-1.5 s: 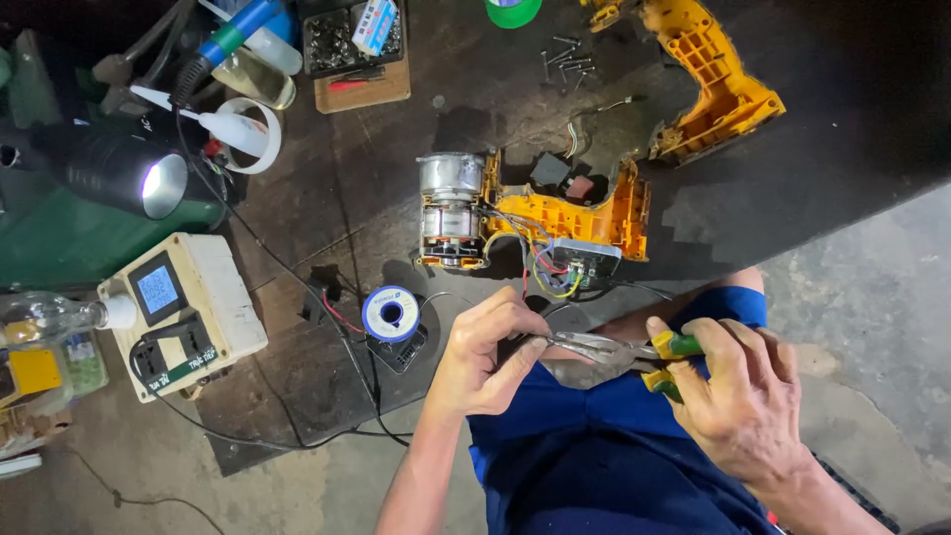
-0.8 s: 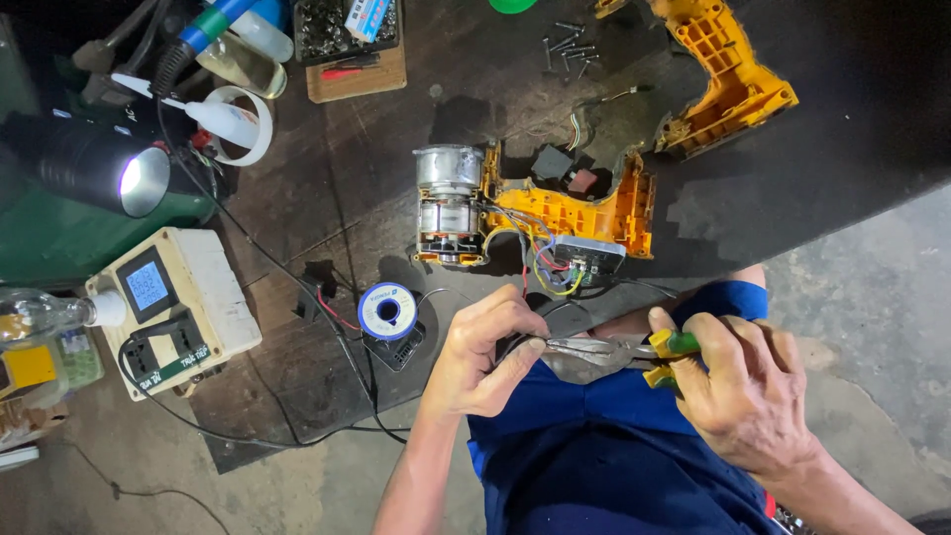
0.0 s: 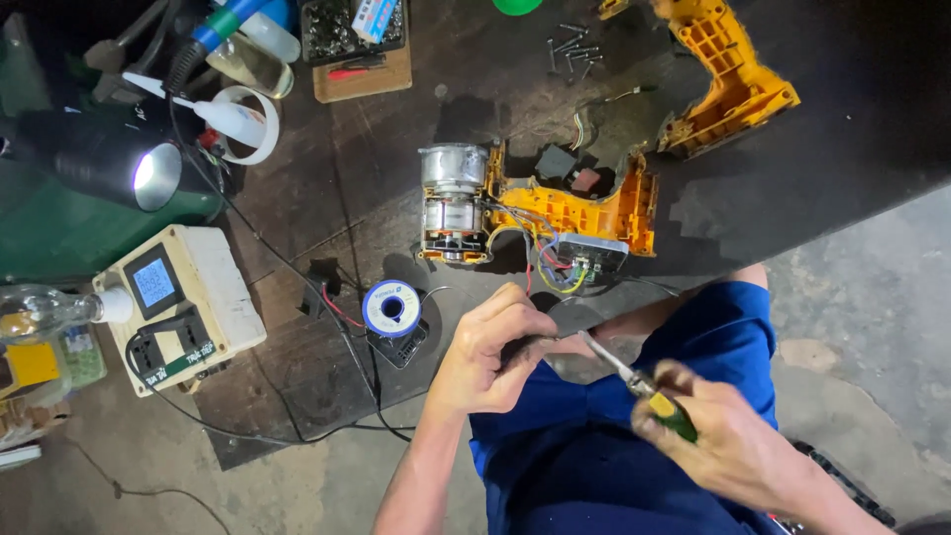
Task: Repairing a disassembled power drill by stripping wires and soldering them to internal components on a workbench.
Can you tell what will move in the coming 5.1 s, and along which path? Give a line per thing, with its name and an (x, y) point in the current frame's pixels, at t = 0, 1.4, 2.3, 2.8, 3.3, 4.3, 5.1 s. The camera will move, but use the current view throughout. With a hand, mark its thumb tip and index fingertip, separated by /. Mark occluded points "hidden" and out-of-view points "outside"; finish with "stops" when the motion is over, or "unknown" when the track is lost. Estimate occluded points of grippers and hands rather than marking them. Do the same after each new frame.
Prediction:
green and yellow pliers: (654, 398) (654, 352) (637, 406) (652, 363) (650, 361) (641, 420) (659, 373)
left hand: (543, 337)/(552, 338) (545, 336)/(549, 337) (548, 336)/(552, 342) (547, 333)/(550, 337) (545, 334)/(549, 335) (554, 342)/(566, 347) (566, 350)/(560, 338)
right hand: (638, 422)/(642, 435) (660, 313)/(697, 361) (641, 435)/(640, 470) (661, 361)/(671, 352) (663, 366)/(683, 362) (642, 434)/(698, 502) (652, 397)/(674, 375)

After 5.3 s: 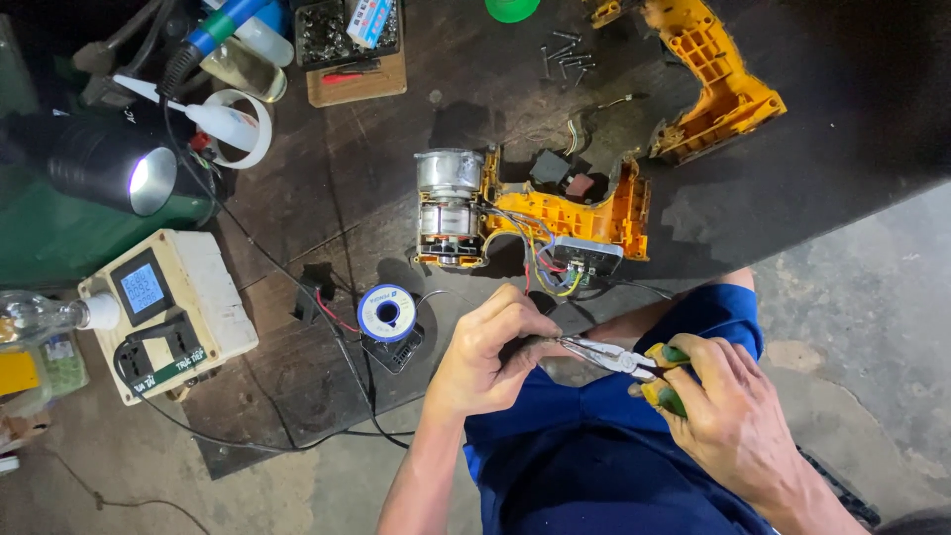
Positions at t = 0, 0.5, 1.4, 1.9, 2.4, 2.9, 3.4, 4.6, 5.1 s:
green and yellow pliers: (651, 370) (635, 392) (795, 240) (830, 127) stops
thin black wire: (559, 308) (551, 302) (562, 296) (576, 298) (615, 283) hidden hidden hidden hidden
left hand: (562, 347)/(557, 335) (546, 332)/(547, 335) (540, 319)/(543, 326) (557, 320)/(556, 313) (552, 293)/(592, 296) (577, 288)/(591, 280) (582, 289)/(590, 282) stops
right hand: (644, 391)/(667, 370) (623, 418)/(640, 413) (756, 263)/(823, 275) (645, 282)/(680, 260) (602, 279)/(641, 262) (610, 283)/(623, 266) (631, 281)/(635, 264) stops

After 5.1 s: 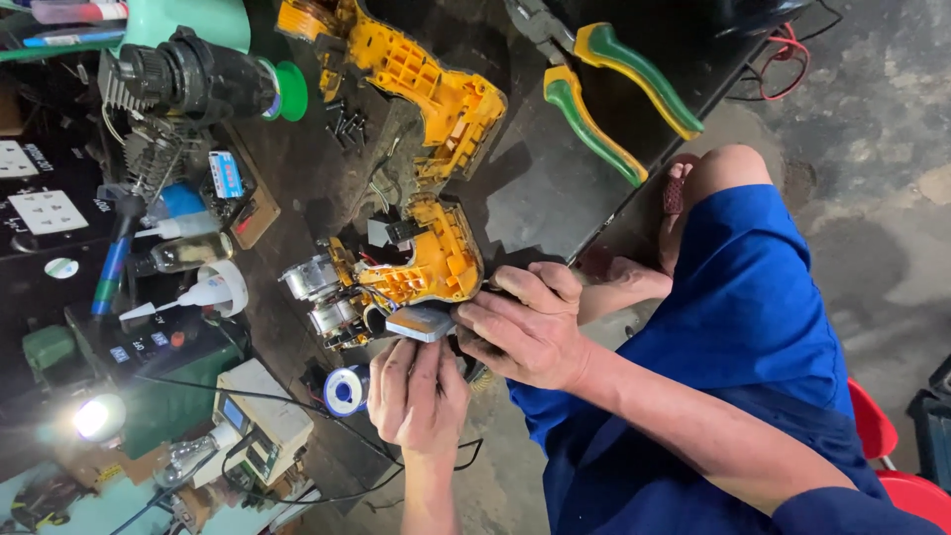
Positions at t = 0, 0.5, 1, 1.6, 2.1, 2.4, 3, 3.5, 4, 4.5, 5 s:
left hand: (437, 338)/(435, 338) (444, 345)/(433, 345) (436, 341)/(426, 336) (434, 336)/(420, 334) (434, 335)/(425, 336) (435, 335)/(426, 339) (433, 337)/(427, 334) (440, 330)/(433, 336) (423, 329)/(421, 332) (429, 327)/(429, 327) (431, 347)/(414, 353)
right hand: (459, 334)/(466, 309) (459, 335)/(468, 308) (458, 334)/(468, 309) (455, 331)/(471, 311) (454, 333)/(472, 313) (457, 327)/(472, 312) (456, 331)/(469, 313) (460, 322)/(468, 310) (460, 313)/(475, 311) (456, 317)/(465, 316) (457, 324)/(463, 318)

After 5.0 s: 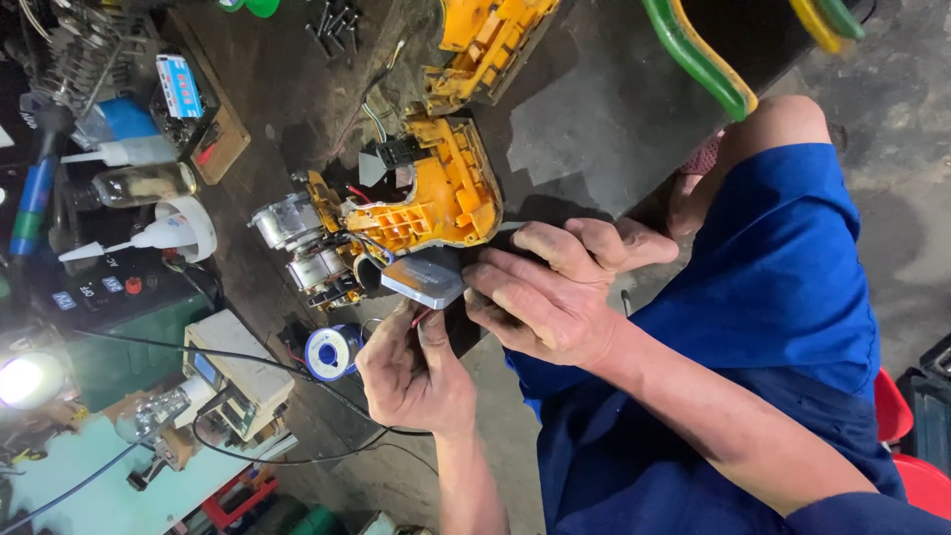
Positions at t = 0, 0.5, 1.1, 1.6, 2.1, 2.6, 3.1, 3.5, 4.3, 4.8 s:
left hand: (429, 315)/(408, 320) (425, 300)/(421, 309) (434, 297)/(425, 304) (432, 300)/(427, 306) (435, 302)/(428, 307) (436, 300)/(428, 309) (435, 299)/(430, 306) (432, 298)/(431, 303) (428, 301)/(427, 303) (422, 311)/(421, 304)

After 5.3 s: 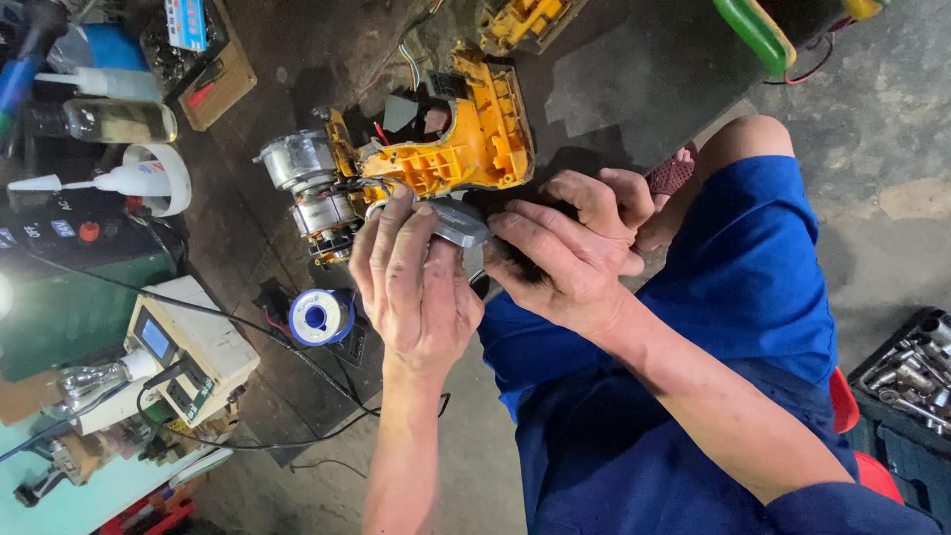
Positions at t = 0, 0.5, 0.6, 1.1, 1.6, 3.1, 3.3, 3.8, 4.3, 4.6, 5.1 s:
blue soldering iron: (18, 77) (18, 77) (18, 77) (18, 77) outside (663, 380) (656, 373) (643, 357) (636, 348) (634, 350) (632, 360)
thin black wire: hidden hidden (511, 228) hidden hidden (547, 227) stops
left hand: (454, 254)/(453, 243) (453, 254)/(455, 235) (454, 257)/(457, 236) (484, 278)/(487, 252) (510, 296)/(505, 244) (459, 257)/(462, 236) (459, 260)/(460, 237) (460, 261)/(464, 233) (460, 258)/(464, 233) (464, 255)/(453, 230) (463, 253)/(453, 227)
right hand: (485, 231)/(491, 227) (485, 238)/(495, 226) (500, 277)/(513, 236) (306, 206)/(285, 162) (58, 125)/(69, 132) (703, 397)/(685, 375) (680, 378)/(666, 364) (657, 349)/(649, 358) (649, 354)/(644, 348) (649, 351)/(641, 356) (647, 367)/(638, 364)

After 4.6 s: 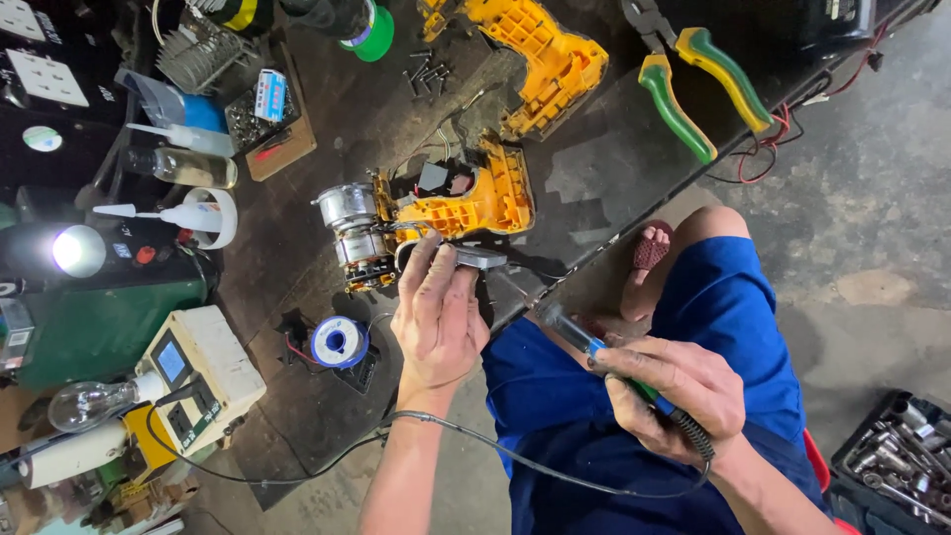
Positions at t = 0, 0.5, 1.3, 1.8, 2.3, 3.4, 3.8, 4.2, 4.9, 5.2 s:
blue soldering iron: (600, 351) (597, 351) (594, 349) (591, 348) (592, 340) (594, 336) (594, 335) (657, 380) (537, 239) (528, 248)
left hand: (469, 280)/(462, 258) (468, 279)/(462, 256) (468, 278)/(470, 260) (465, 277)/(470, 258) (476, 280)/(474, 261) (472, 275)/(473, 265) (474, 274)/(475, 261) (477, 273)/(477, 260) (472, 275)/(481, 267) (476, 283)/(480, 273)
right hand: (614, 358)/(606, 358) (610, 365)/(603, 359) (602, 357)/(592, 351) (628, 363)/(589, 349) (598, 356)/(591, 346) (607, 355)/(591, 344) (606, 356)/(590, 344) (666, 423)/(660, 397) (514, 268)/(515, 255) (518, 283)/(527, 273)

